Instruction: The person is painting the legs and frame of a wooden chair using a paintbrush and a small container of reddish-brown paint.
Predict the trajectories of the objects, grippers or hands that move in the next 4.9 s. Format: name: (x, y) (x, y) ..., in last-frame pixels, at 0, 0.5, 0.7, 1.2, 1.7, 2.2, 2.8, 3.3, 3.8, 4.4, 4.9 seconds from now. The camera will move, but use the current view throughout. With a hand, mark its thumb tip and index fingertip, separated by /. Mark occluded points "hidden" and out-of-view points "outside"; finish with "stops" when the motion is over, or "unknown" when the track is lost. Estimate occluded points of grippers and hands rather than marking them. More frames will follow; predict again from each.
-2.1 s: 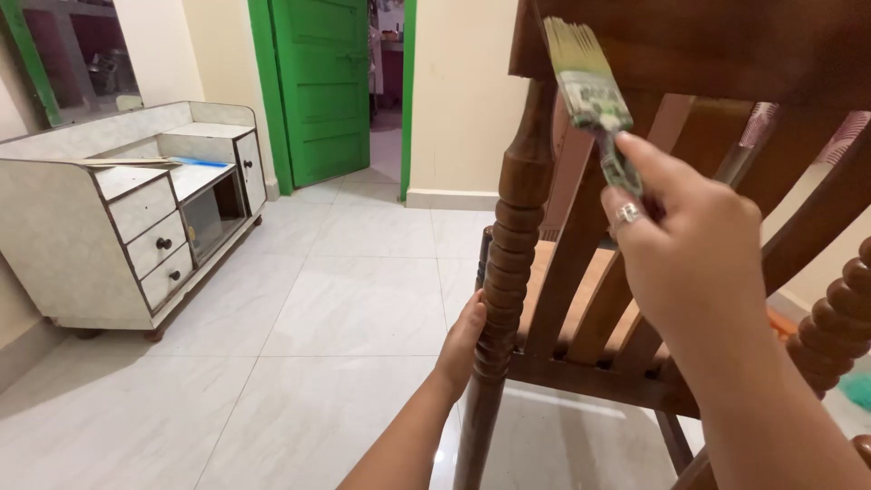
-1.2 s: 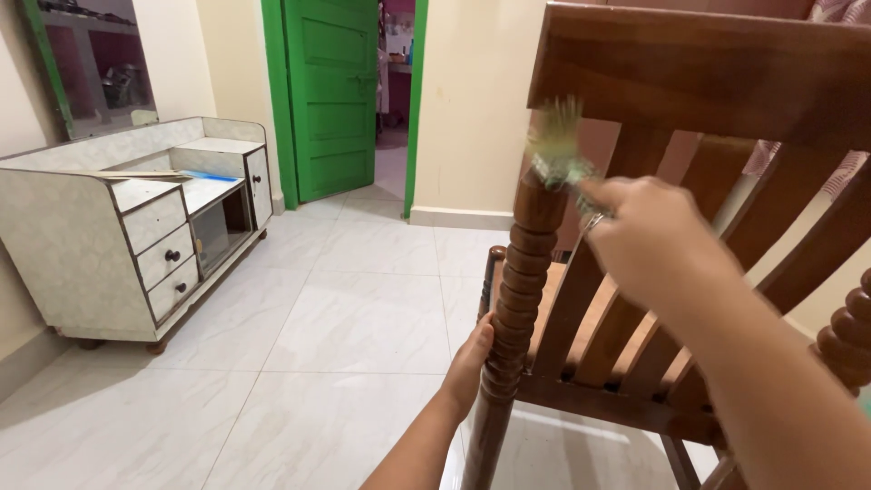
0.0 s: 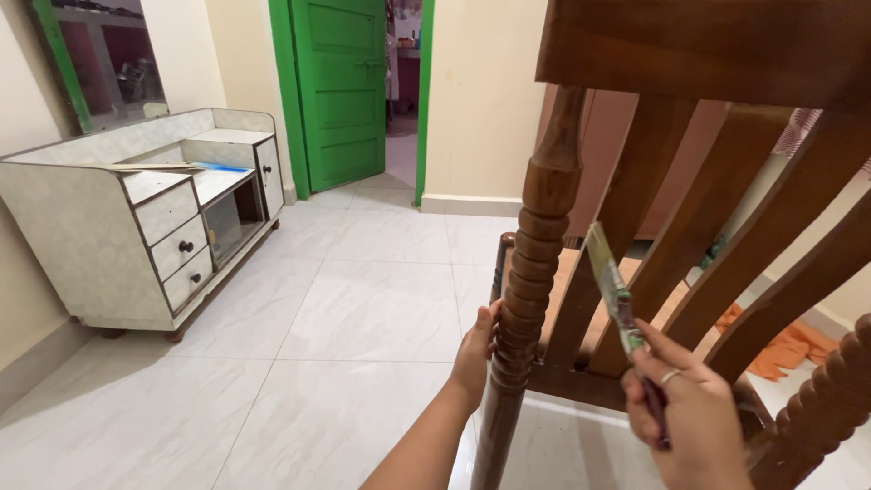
flat paintbrush: (623, 316) (532, 330) (597, 325) (504, 362) (583, 345) (539, 362) (561, 361) (588, 363) (552, 379) (549, 374) (571, 389)
left hand: (480, 305)/(508, 298) (511, 322)/(510, 299) (522, 329)/(504, 299) (525, 330)/(501, 300) (501, 328)/(507, 302) (491, 317)/(505, 299) (482, 313)/(503, 303) (482, 313)/(506, 301) (480, 310)/(504, 304) (451, 303)/(469, 302) (456, 305)/(473, 301)
right hand: (639, 354)/(630, 324) (556, 378)/(544, 353) (625, 376)/(607, 345) (536, 399)/(522, 370) (606, 399)/(594, 372) (552, 418)/(554, 391) (581, 423)/(583, 387) (611, 421)/(612, 388) (565, 444)/(566, 409) (572, 431)/(569, 400) (592, 446)/(592, 411)

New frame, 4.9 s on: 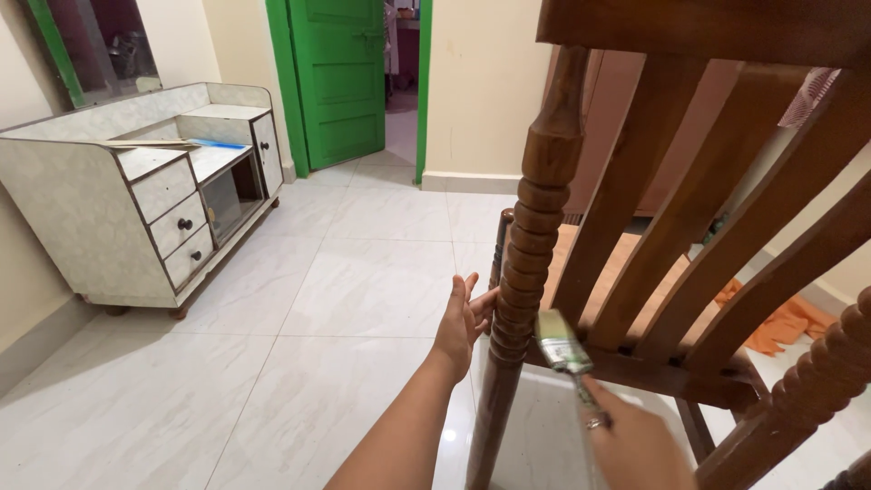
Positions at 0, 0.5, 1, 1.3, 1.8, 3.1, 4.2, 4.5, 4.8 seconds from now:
flat paintbrush: (569, 359) (520, 363) (484, 362) (484, 362) (483, 359) (586, 357) (486, 380) (519, 368) (578, 372)
left hand: (454, 277)/(472, 274) (453, 278)/(475, 276) (441, 280)/(457, 278) (441, 279)/(455, 278) (430, 280)/(435, 273) (443, 284)/(456, 290) stops
right hand: (590, 414)/(590, 381) (529, 426)/(529, 385) (502, 421)/(500, 381) (505, 418)/(501, 379) (506, 416)/(500, 376) (612, 405)/(614, 378) (519, 441)/(505, 396) (542, 426)/(536, 395) (602, 420)/(596, 388)

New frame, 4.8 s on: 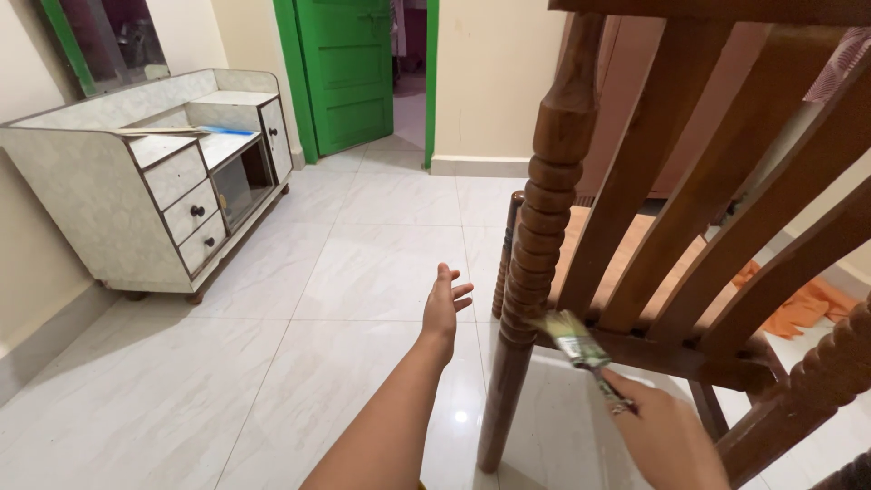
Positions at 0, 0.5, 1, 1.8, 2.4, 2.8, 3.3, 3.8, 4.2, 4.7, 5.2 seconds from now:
flat paintbrush: (585, 354) (533, 375) (547, 369) (467, 397) (555, 377) (496, 403) (543, 420) (470, 437) (522, 427) (527, 427) (567, 425)
left hand: (441, 266)/(455, 273) (446, 268)/(460, 275) (444, 267)/(459, 274) (461, 270)/(476, 281) (473, 287)/(480, 294) (464, 300)/(469, 300) (495, 307)/(503, 303) (500, 307)/(490, 303) stops
right hand: (610, 402)/(604, 369) (550, 433)/(543, 396) (570, 414)/(563, 390) (477, 438)/(479, 416) (557, 418)/(561, 400) (497, 436)/(501, 418) (543, 452)/(547, 436) (476, 462)/(474, 444) (525, 457)/(528, 442) (529, 456)/(530, 440) (564, 451)/(568, 439)

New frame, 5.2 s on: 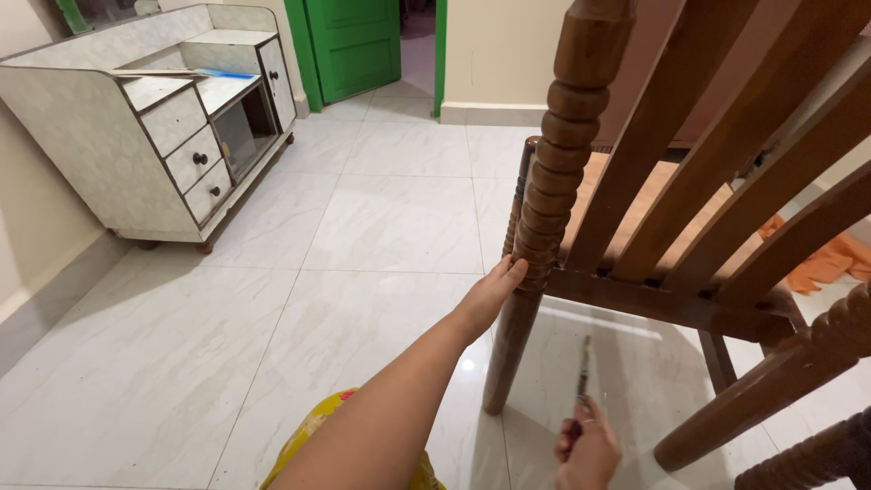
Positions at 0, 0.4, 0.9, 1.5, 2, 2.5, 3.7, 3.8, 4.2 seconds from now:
flat paintbrush: (582, 381) (494, 387) (530, 387) (513, 397) (498, 398) (580, 404) (494, 421) (473, 423) (528, 422)
right hand: (579, 406)/(583, 395) (496, 421)/(498, 402) (539, 411)/(536, 399) (515, 425)/(519, 405) (492, 427)/(499, 406) (568, 427)/(584, 421) (494, 447)/(499, 423) (477, 455)/(480, 432) (526, 452)/(533, 436)

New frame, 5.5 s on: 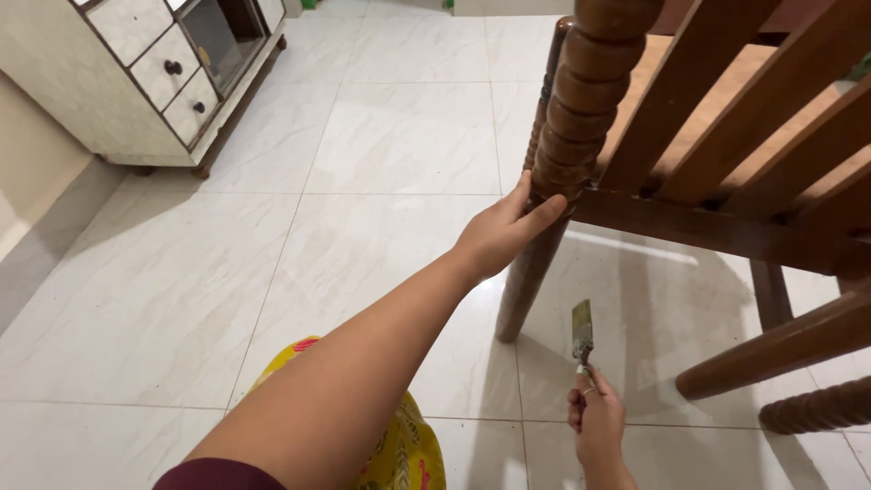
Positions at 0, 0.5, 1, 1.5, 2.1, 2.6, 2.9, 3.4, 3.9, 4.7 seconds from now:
flat paintbrush: (582, 347) (527, 347) (526, 351) (569, 357) (535, 359) (493, 360) (521, 357) (519, 363) (513, 361) (493, 375)
left hand: (561, 203)/(523, 174) (552, 205)/(539, 173) (553, 205)/(526, 178) (553, 206)/(529, 179) (546, 205)/(523, 182) (542, 203)/(516, 187) (547, 209)/(518, 189) (551, 216)/(524, 190) stops
right hand: (581, 377)/(578, 363) (518, 373)/(525, 356) (527, 379)/(534, 366) (561, 377)/(569, 365) (531, 382)/(535, 368) (496, 386)/(499, 371) (523, 381)/(527, 369) (519, 391)/(520, 372) (517, 384)/(519, 370) (496, 395)/(501, 383)

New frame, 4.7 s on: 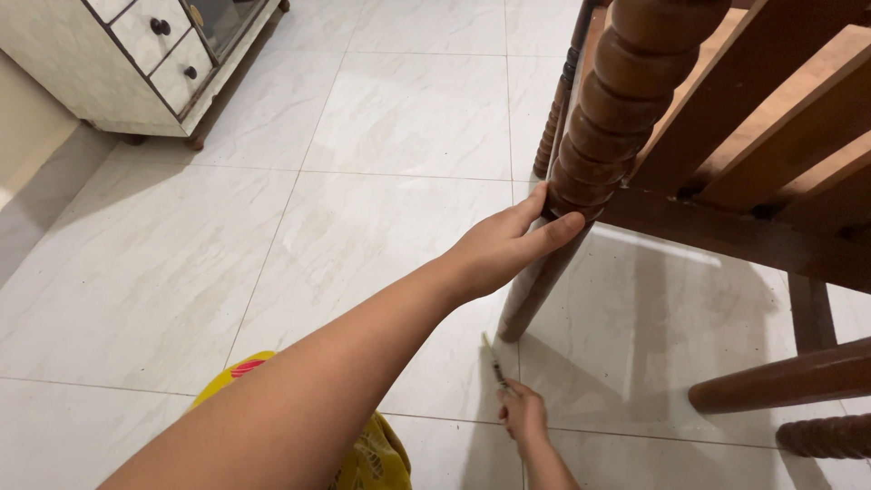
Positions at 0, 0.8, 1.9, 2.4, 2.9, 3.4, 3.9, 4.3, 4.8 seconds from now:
flat paintbrush: (497, 370) (544, 373) (563, 367) (532, 322) (665, 301) (567, 283) (625, 255) (642, 188) (698, 195)
left hand: (576, 220)/(545, 183) (567, 217)/(540, 184) (569, 206)/(542, 180) (573, 197)/(544, 177) (576, 189)/(552, 183) (526, 160)/(532, 157) (555, 160)/(561, 178) (476, 123)/(501, 148) (510, 116)/(528, 123)
right hand: (500, 392)/(505, 379) (537, 391)/(544, 382) (552, 397)/(563, 380) (527, 361)/(531, 339) (656, 349)/(673, 314) (580, 348)/(581, 312) (619, 319)/(630, 280) (691, 254)/(677, 219) (727, 262)/(714, 217)

